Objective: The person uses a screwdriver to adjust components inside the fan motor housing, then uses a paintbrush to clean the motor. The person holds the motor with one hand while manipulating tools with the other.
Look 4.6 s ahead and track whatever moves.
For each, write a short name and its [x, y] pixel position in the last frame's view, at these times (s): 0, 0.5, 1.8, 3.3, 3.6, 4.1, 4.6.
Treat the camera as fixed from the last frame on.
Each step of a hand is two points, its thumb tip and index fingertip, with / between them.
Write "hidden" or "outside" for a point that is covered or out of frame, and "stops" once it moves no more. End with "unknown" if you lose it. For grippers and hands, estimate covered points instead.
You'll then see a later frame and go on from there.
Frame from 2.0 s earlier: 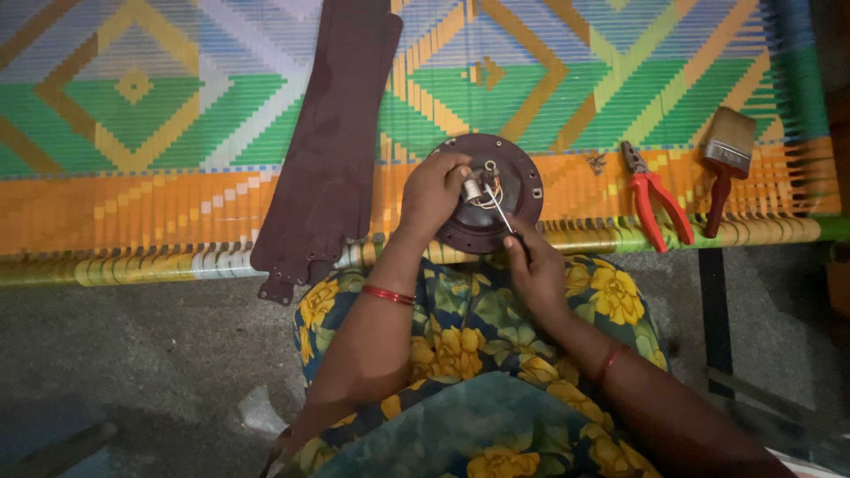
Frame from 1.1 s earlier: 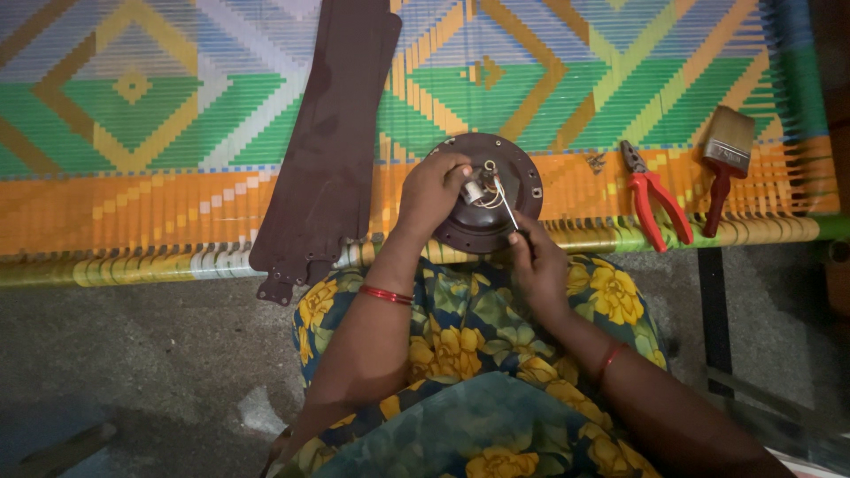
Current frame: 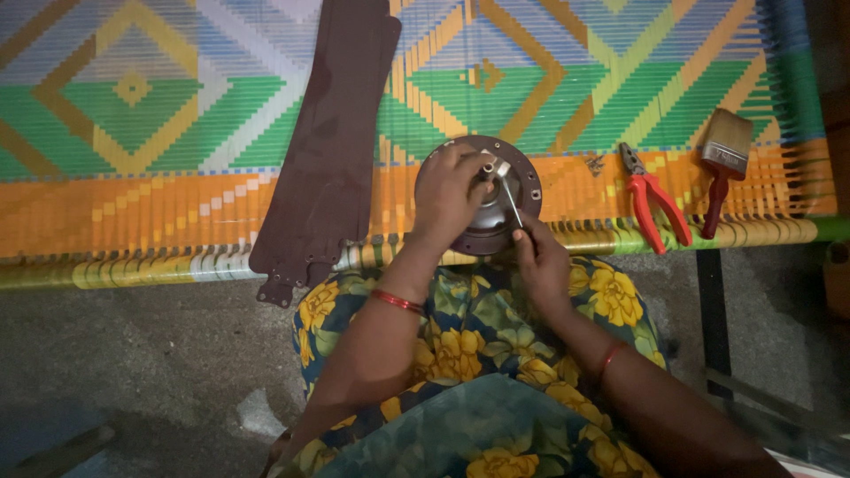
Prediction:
left hand: [490, 188]/[489, 160] [480, 178]/[489, 160] [473, 190]/[486, 161] [469, 186]/[482, 165] [469, 186]/[485, 163] [472, 192]/[489, 156] [476, 188]/[483, 161]

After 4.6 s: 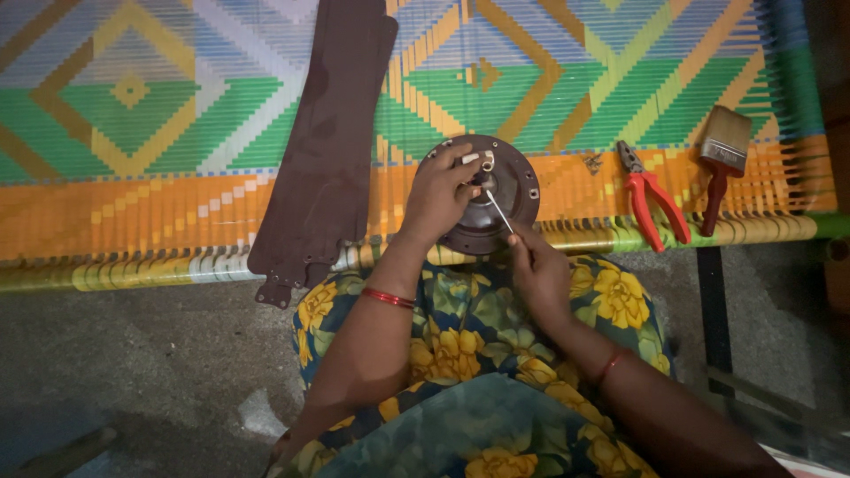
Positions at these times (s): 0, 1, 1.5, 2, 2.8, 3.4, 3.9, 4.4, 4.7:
black-handled screwdriver: [511, 232] [512, 231] [515, 231] [519, 224] [515, 229] [514, 224] [513, 231] [517, 227] [556, 198]
left hand: [474, 187]/[482, 160] [476, 189]/[482, 162] [464, 181]/[481, 162] [469, 183]/[480, 163] [469, 186]/[477, 161] [470, 186]/[479, 162] [469, 189]/[478, 163] [467, 184]/[480, 155] [441, 175]/[433, 143]
right hand: [514, 238]/[511, 222] [516, 231]/[508, 223] [508, 238]/[515, 223] [526, 242]/[518, 216] [524, 225]/[506, 219] [510, 238]/[512, 212] [514, 232]/[503, 220] [521, 226]/[508, 217] [553, 205]/[555, 200]

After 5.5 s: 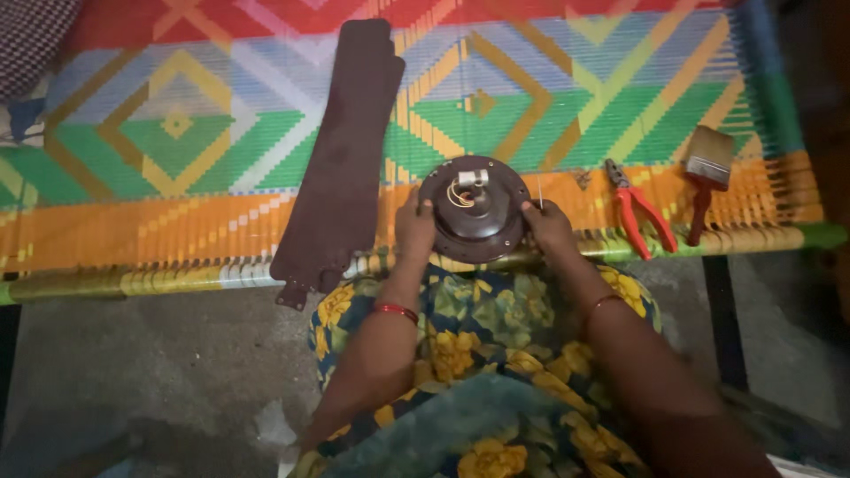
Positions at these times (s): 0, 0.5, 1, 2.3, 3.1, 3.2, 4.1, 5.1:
round brown fan motor housing: [475, 208] [488, 230] [483, 238] [474, 204] [477, 206] stops
black-handled screwdriver: [542, 208] [557, 230] [557, 232] [533, 230] [514, 233] [512, 232] [514, 241] [508, 241]
left hand: [429, 200]/[416, 187] [438, 213]/[428, 206] [424, 224]/[419, 219] [429, 214]/[415, 196] [466, 205]/[465, 180] [465, 206]/[466, 175] [457, 204]/[444, 179] [464, 198]/[461, 196]
right hand: [525, 206]/[521, 211] [539, 225]/[535, 232] [537, 235]/[532, 231] [514, 239]/[520, 216] [513, 243]/[512, 212] [513, 243]/[512, 214] [511, 251]/[513, 228] [507, 252]/[508, 231]

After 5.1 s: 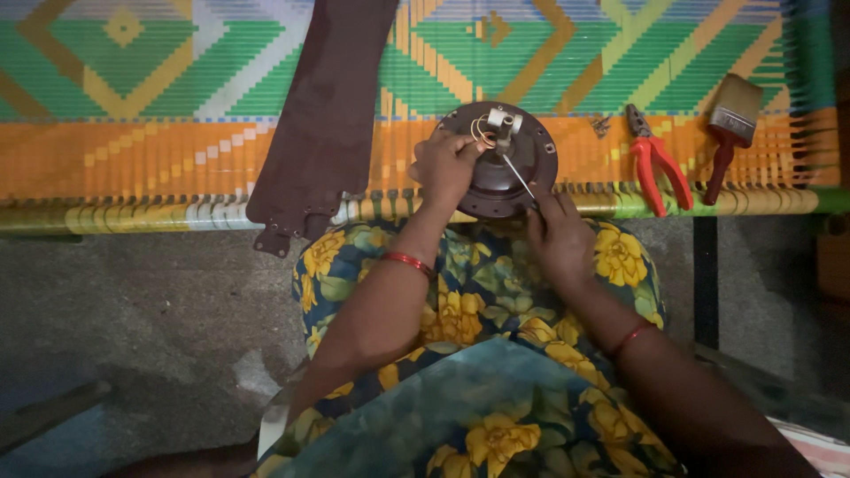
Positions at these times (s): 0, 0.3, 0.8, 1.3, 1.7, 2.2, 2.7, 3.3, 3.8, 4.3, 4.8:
left hand: [482, 144]/[478, 141] [484, 150]/[474, 149] [494, 155]/[484, 155] [492, 155]/[483, 154] [491, 155]/[484, 155] [492, 156]/[484, 158] [492, 156]/[484, 156] [491, 155]/[483, 155] [495, 155]/[482, 159] [493, 157]/[484, 158] [486, 159]/[496, 103]

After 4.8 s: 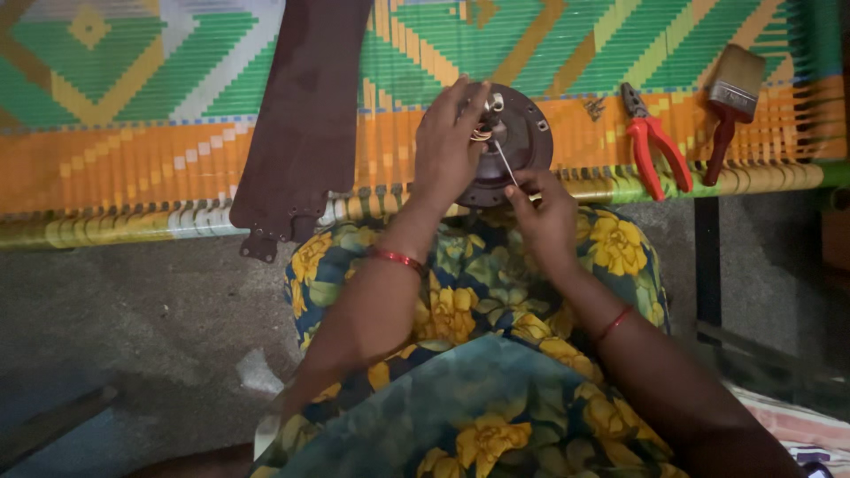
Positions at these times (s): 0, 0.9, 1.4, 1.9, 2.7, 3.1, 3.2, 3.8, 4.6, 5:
black-handled screwdriver: [517, 186] [529, 185] [533, 192] [544, 178] [539, 172] [541, 172] [540, 173] [541, 174] [531, 173] [530, 180]
left hand: [477, 143]/[485, 82] [489, 141]/[498, 99] [480, 146]/[499, 104] stops
right hand: [510, 189]/[518, 179] [545, 166]/[526, 172] [533, 208]/[531, 187] [548, 197]/[550, 169] [546, 195]/[545, 167] [547, 195]/[545, 169] [546, 195]/[544, 169] [545, 194]/[544, 169] [534, 192]/[533, 171] [543, 175]/[525, 174]

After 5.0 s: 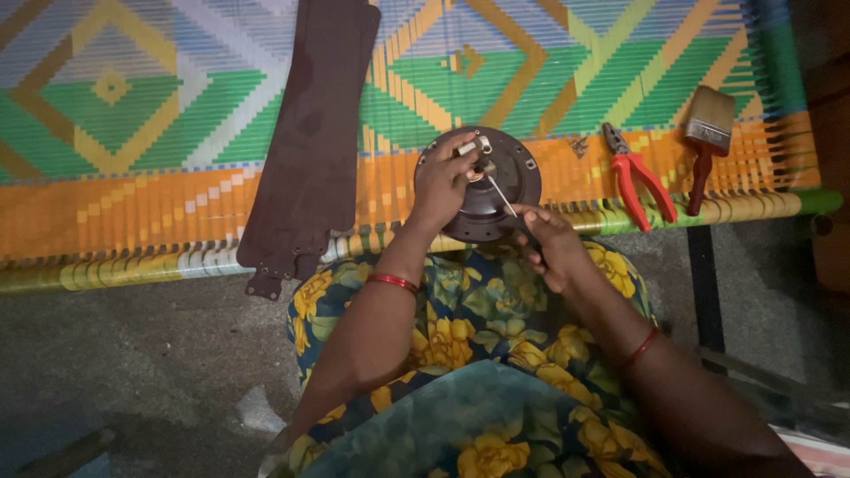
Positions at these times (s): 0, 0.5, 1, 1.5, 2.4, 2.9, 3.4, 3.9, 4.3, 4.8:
round brown fan motor housing: [479, 185] [485, 189] [483, 189] [481, 188] [489, 188] [486, 187] [484, 187] [481, 186] [486, 193] [509, 249]
black-handled screwdriver: [517, 218] [541, 214] [540, 205] [536, 204] [552, 193] [555, 194] [553, 194] [544, 196] [554, 209] [588, 275]
left hand: [468, 174]/[478, 153] [473, 181]/[469, 164] [483, 186]/[480, 179] [483, 185]/[480, 175] [475, 184]/[471, 177] [481, 186]/[475, 180] [482, 182]/[474, 151] [430, 154]/[428, 161] [411, 149]/[423, 160] [457, 196]/[455, 193]
right hand: [528, 213]/[512, 212] [548, 215]/[539, 218] [538, 216]/[534, 211] [536, 217]/[532, 213] [543, 206]/[546, 199] [548, 202]/[548, 197] [544, 203]/[546, 197] [538, 198]/[536, 197] [536, 199]/[535, 209] [567, 274]/[565, 288]

